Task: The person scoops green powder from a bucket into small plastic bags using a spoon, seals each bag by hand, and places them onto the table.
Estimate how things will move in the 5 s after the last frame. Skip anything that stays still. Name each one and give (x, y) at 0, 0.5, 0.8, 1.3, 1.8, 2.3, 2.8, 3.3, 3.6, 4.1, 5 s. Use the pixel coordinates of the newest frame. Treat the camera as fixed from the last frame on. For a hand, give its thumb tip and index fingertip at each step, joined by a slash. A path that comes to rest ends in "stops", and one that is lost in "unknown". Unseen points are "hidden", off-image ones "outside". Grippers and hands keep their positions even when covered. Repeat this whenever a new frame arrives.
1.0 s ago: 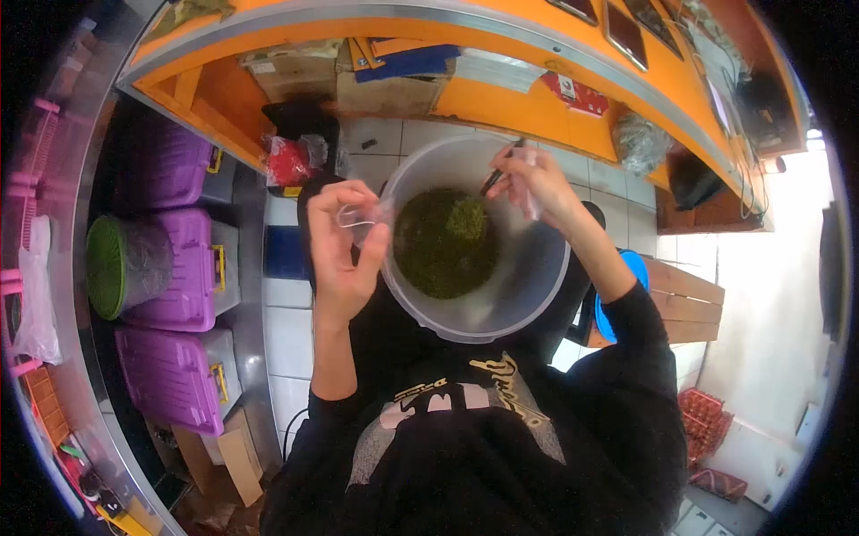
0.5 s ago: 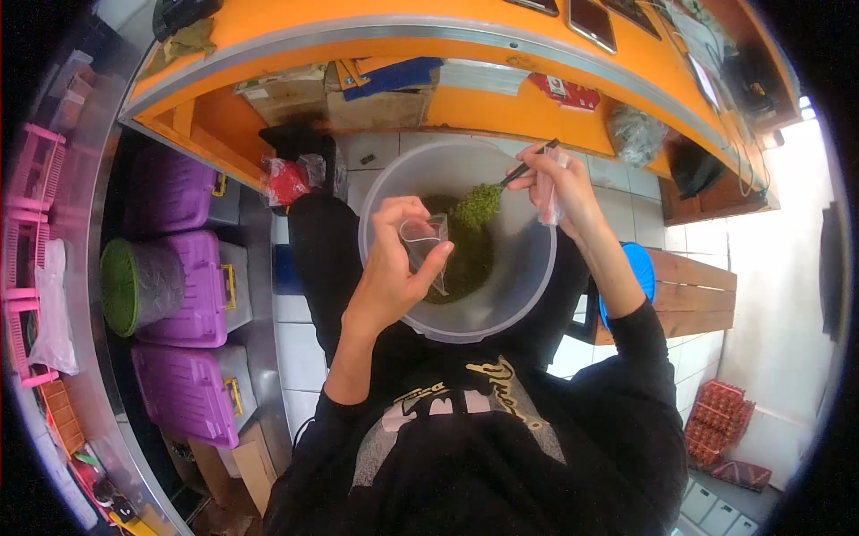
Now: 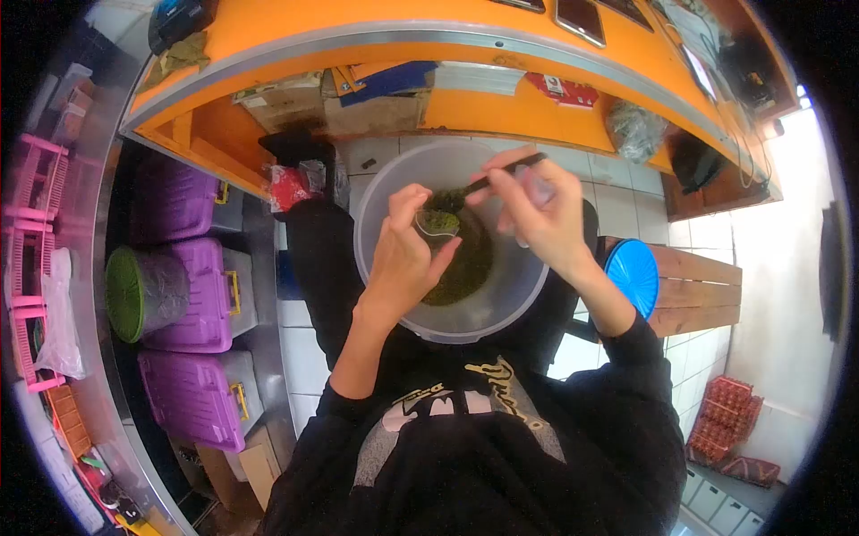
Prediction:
black spoon: (485, 182) hidden hidden hidden hidden (426, 245) stops
small clear zip bag: (438, 226) (441, 231) (449, 236) (454, 229) (449, 227) outside outside stops
small clear zip bag: hidden hidden hidden hidden hidden hidden hidden (444, 202) (442, 199) (451, 192) (339, 199)
bunch of empty plastic bags: (532, 198) (492, 248) (522, 228) (505, 225) (488, 212) (544, 79) (457, 218) (552, 196) (465, 219) (481, 216) (415, 193)
left hand: (453, 238)/(424, 194) (453, 236)/(433, 200) (430, 219)/(398, 192) (437, 220)/(401, 194) (434, 215)/(400, 192) (365, 188)/(359, 165) (428, 211)/(429, 193) (407, 203)/(409, 195) (434, 215)/(419, 211) (435, 219)/(429, 212) (351, 185)/(328, 154)
right hand: (495, 176)/(488, 168) (469, 250)/(455, 228) (484, 223)/(480, 211) (473, 222)/(482, 203) (459, 211)/(469, 199) (532, 17)/(528, 14) (437, 218)/(441, 190) (546, 158)/(543, 160) (433, 213)/(448, 200) (461, 206)/(465, 200) (403, 201)/(402, 195)

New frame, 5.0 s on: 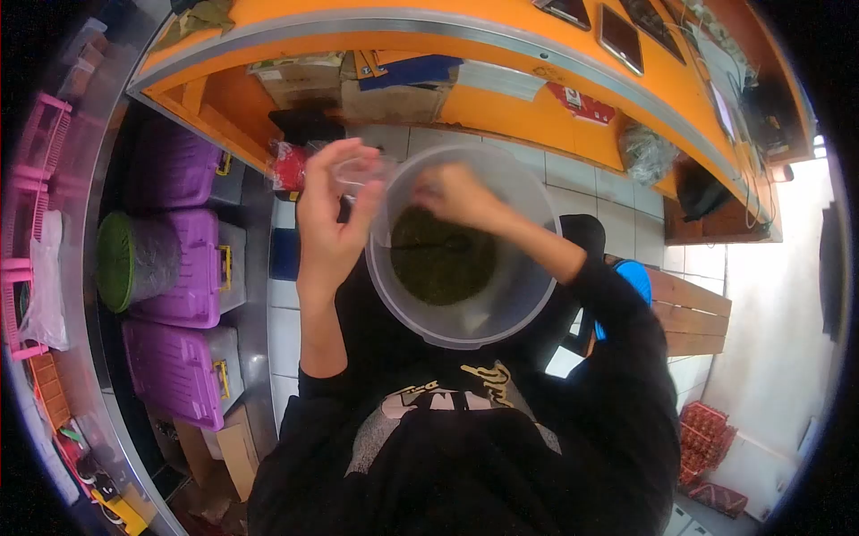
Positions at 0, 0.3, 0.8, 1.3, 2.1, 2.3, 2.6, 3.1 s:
black spoon: (434, 245) (413, 243) (426, 241) (482, 200) (546, 209) (508, 224) hidden hidden
small clear zip bag: (365, 194) (336, 225) (351, 232) (373, 231) (461, 225) (454, 226) (470, 251) (492, 250)
bunch of empty plastic bags: (432, 192) (436, 220) (442, 257) (527, 214) (595, 246) (571, 241) (525, 257) (557, 266)
left hand: (380, 181)/(358, 144) (329, 213)/(317, 181) (337, 222)/(340, 188) (372, 221)/(358, 196) (477, 244)/(454, 188) (475, 238)/(450, 198) (490, 255)/(468, 227) (460, 235)/(432, 208)
right hand: (419, 199)/(418, 192) (428, 247)/(420, 242) (416, 249)/(420, 247) (490, 185)/(491, 184) (550, 219)/(552, 197) (540, 243)/(544, 192) (494, 269)/(490, 253) (525, 247)/(531, 232)

